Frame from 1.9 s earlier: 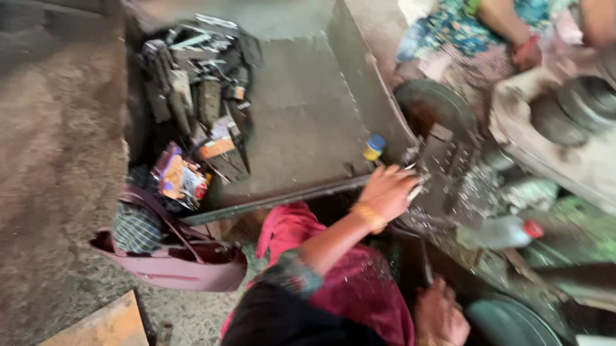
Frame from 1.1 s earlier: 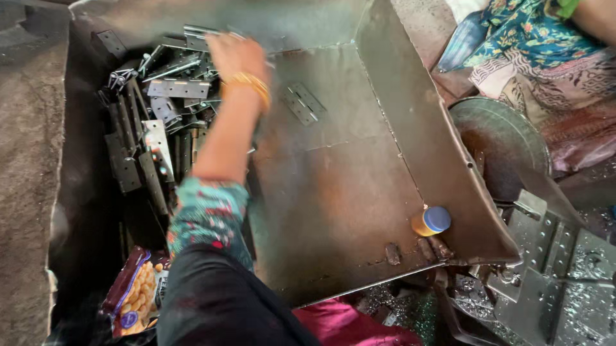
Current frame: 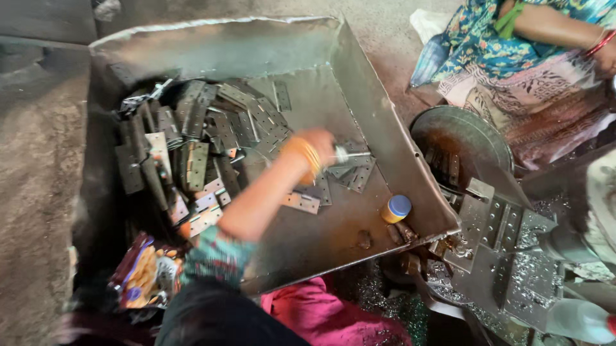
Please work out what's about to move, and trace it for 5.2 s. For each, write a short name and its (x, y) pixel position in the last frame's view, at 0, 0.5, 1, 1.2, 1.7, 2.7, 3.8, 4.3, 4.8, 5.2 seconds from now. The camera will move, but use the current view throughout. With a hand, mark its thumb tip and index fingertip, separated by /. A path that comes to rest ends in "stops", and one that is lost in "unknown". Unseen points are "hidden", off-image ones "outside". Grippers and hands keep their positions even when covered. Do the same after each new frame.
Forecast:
bent metal lever handle: hidden hidden (462, 292) (471, 314) (469, 312) (472, 332) (449, 329) (453, 327) (470, 323) (476, 343)
dark steel hinge: hidden hidden hidden hidden (340, 169) (482, 219) (489, 219) (485, 214) (494, 215) (500, 232)
left hand: (328, 154)/(320, 146) (269, 114)/(257, 98) (308, 174)/(306, 166) (328, 177)/(321, 172) (335, 177)/(328, 167) (471, 272)/(461, 263) (471, 269)/(466, 258) (477, 255)/(476, 241) (486, 261)/(474, 246) (513, 275)/(507, 266)
right hand: (458, 324)/(467, 311) (463, 328)/(471, 316) (479, 341)/(491, 325) outside outside outside outside outside outside outside

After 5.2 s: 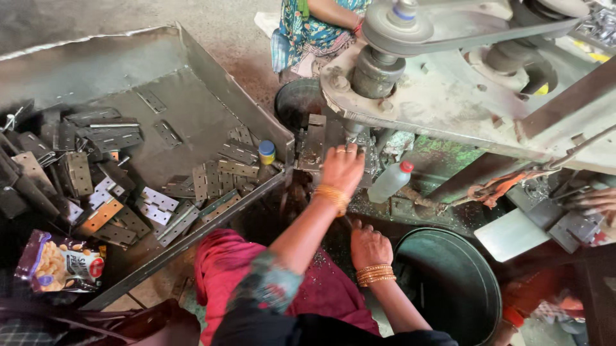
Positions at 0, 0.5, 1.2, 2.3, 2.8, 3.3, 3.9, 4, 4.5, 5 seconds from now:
bent metal lever handle: (346, 218) (344, 212) (341, 219) (340, 222) (329, 214) (342, 219) (339, 222) (344, 224) (340, 229) (340, 220)
dark steel hinge: (337, 139) (330, 142) (326, 136) (320, 133) hidden hidden hidden hidden hidden hidden
dark steel hinge: hidden hidden hidden hidden (177, 179) (329, 140) (326, 131) (330, 137) (329, 139) (329, 130)
left hand: (352, 164)/(350, 161) (331, 175)/(328, 174) (328, 176)/(328, 173) (330, 153)/(327, 143) (202, 188)/(200, 190) (333, 183)/(332, 173) (336, 176)/(329, 162) (332, 177)/(329, 166) (330, 173)/(330, 162) (331, 173)/(334, 164)
right hand: (361, 234)/(362, 228) (355, 234)/(358, 230) (350, 247)/(356, 242) (350, 247)/(358, 244) (342, 245)/(348, 240) (353, 243)/(358, 238) stops

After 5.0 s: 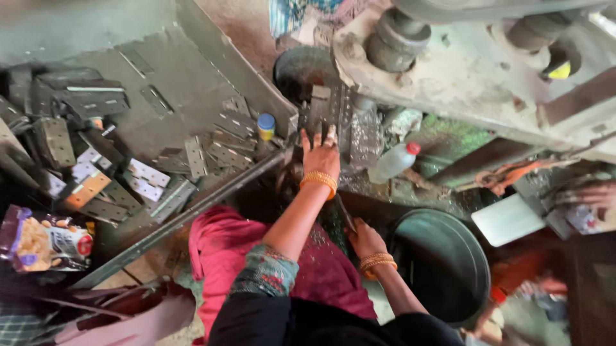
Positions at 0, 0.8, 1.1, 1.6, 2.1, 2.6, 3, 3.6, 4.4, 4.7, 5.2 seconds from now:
bent metal lever handle: (342, 206) (344, 211) (345, 210) (348, 204) (357, 208) (351, 210) (346, 206) (343, 215) (338, 205) (341, 199) (339, 204)
dark steel hinge: (335, 111) (338, 118) (339, 114) (337, 115) (345, 122) (337, 128) (336, 120) (335, 117) hidden hidden hidden
dark steel hinge: hidden hidden hidden hidden hidden hidden hidden hidden hidden (231, 129) (213, 148)
left hand: (336, 157)/(338, 148) (333, 154)/(333, 153) (337, 149)/(338, 137) (342, 150)/(337, 139) (357, 147)/(355, 147) (340, 165)/(335, 166) (335, 161)/(332, 158) (335, 149)/(332, 143) (244, 146)/(220, 127) (236, 132)/(220, 118) (206, 155)/(206, 139)
right hand: (351, 231)/(358, 228) (353, 236)/(360, 231) (354, 235)/(361, 230) (359, 234)/(366, 228) (361, 224)/(368, 216) (355, 234)/(362, 223) (349, 234)/(361, 233) (350, 237)/(359, 232) (352, 229)/(360, 222) (355, 225)/(363, 215) (345, 230)/(355, 222)

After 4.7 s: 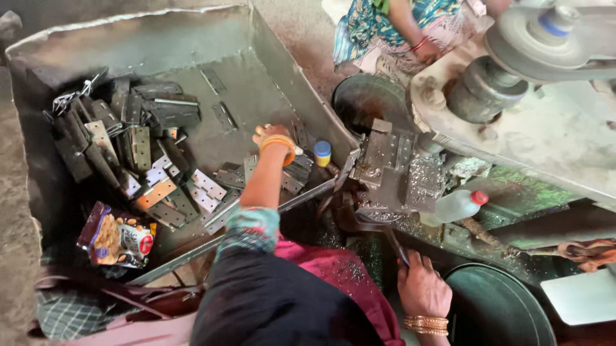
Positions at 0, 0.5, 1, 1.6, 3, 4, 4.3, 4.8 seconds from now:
bent metal lever handle: (389, 234) (386, 239) (386, 251) (391, 243) (392, 240) (393, 250) (392, 242) (387, 252)
dark steel hinge: (287, 146) (271, 165) (388, 171) (396, 151) (401, 161) (393, 170) (396, 158) (394, 156)
left hand: (291, 149)/(278, 135) (263, 170)/(266, 155) (383, 216)/(377, 216) (389, 192)/(386, 188) (398, 199)/(411, 193) (395, 217)/(389, 202) (388, 197)/(384, 195) (389, 187)/(386, 186)
right hand: (401, 265)/(411, 255) (390, 268)/(402, 261) (391, 277)/(402, 263) (389, 277)/(400, 273) (409, 267)/(410, 263) (407, 271)/(407, 261) (401, 272)/(406, 264) (392, 275)/(403, 268)

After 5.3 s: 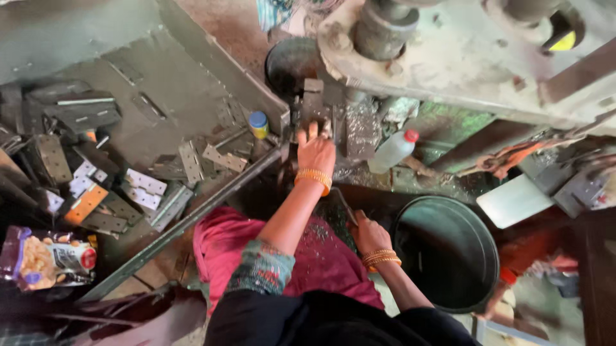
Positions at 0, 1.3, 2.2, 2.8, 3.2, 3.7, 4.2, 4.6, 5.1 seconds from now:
bent metal lever handle: (342, 199) (344, 198) (338, 204) (347, 215) (348, 210) (349, 200) (345, 198) (351, 201) (349, 205)
dark steel hinge: hidden (286, 149) (321, 117) (335, 121) (335, 115) (335, 114) (332, 152) (338, 118) (336, 118)
left hand: (330, 150)/(329, 149) (292, 160)/(286, 151) (323, 147)/(323, 137) (336, 162)/(334, 159) (337, 151)/(335, 145) (335, 147)/(334, 138) (336, 173)/(331, 155) (349, 147)/(346, 143) (340, 155)/(337, 157)
right hand: (355, 226)/(363, 221) (357, 234)/(362, 227) (350, 237)/(355, 222) (354, 232)/(364, 230) (356, 229)/(365, 227) (356, 233)/(366, 230) (353, 220)/(363, 213) (355, 221)/(363, 208) (355, 225)/(365, 217)

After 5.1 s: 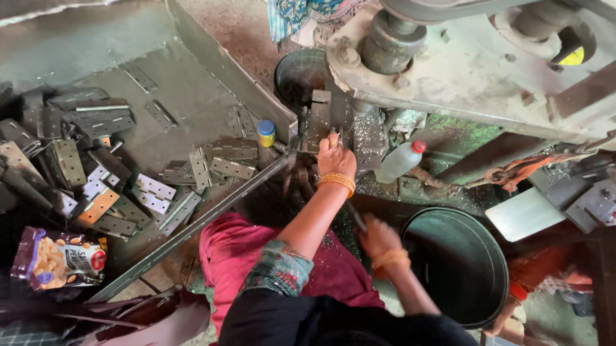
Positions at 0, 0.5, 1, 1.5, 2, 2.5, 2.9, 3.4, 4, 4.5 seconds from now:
bent metal lever handle: (351, 210) (346, 215) (348, 209) (346, 220) (344, 212) (346, 205) (347, 210) (334, 211) (345, 213) (349, 210)
dark steel hinge: hidden hidden hidden hidden hidden (234, 126) (247, 146) (272, 157) (328, 169) (334, 163)
left hand: (343, 160)/(340, 162) (335, 165)/(333, 168) (338, 158)/(335, 160) (336, 150)/(333, 148) (245, 139)/(233, 125) (247, 139)/(233, 108) (241, 134)/(225, 127) (289, 178)/(294, 169) (343, 187)/(346, 181) (339, 202)/(346, 194)
right hand: (357, 229)/(367, 222) (354, 235)/(362, 232) (355, 240)/(364, 234) (355, 238)/(365, 231) (359, 241)/(365, 235) (364, 232)/(369, 223) (361, 240)/(367, 234) (350, 243)/(356, 237) (352, 233)/(358, 224) (348, 224)/(358, 217)

